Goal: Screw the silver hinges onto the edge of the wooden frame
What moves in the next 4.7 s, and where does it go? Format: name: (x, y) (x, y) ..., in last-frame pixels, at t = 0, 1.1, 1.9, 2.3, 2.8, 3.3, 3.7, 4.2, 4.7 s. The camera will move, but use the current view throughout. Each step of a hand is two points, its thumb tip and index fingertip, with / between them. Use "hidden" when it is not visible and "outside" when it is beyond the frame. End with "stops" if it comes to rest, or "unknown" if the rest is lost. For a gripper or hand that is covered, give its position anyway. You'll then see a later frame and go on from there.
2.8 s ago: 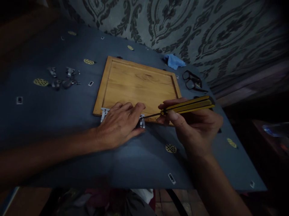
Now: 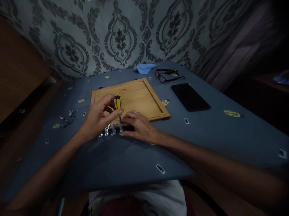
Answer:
yellow and black screwdriver: (118, 107) (116, 108) (113, 107) (113, 109) (112, 109) (113, 109) (114, 109) (115, 109) (110, 107)
left hand: (126, 110)/(118, 110) (123, 110)/(121, 104) (120, 110)/(114, 96) (121, 112)/(114, 98) (119, 112)/(114, 99) (122, 113)/(113, 98) (121, 111)/(114, 98) (122, 112)/(116, 93) (117, 108)/(108, 94)

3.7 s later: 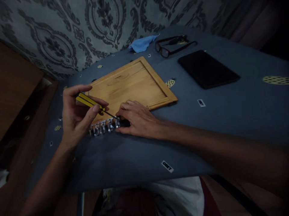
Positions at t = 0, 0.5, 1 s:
yellow and black screwdriver: (94, 105) (93, 105) (85, 104)
left hand: (104, 106)/(91, 90) (106, 107)/(90, 84) (96, 103)/(77, 87)

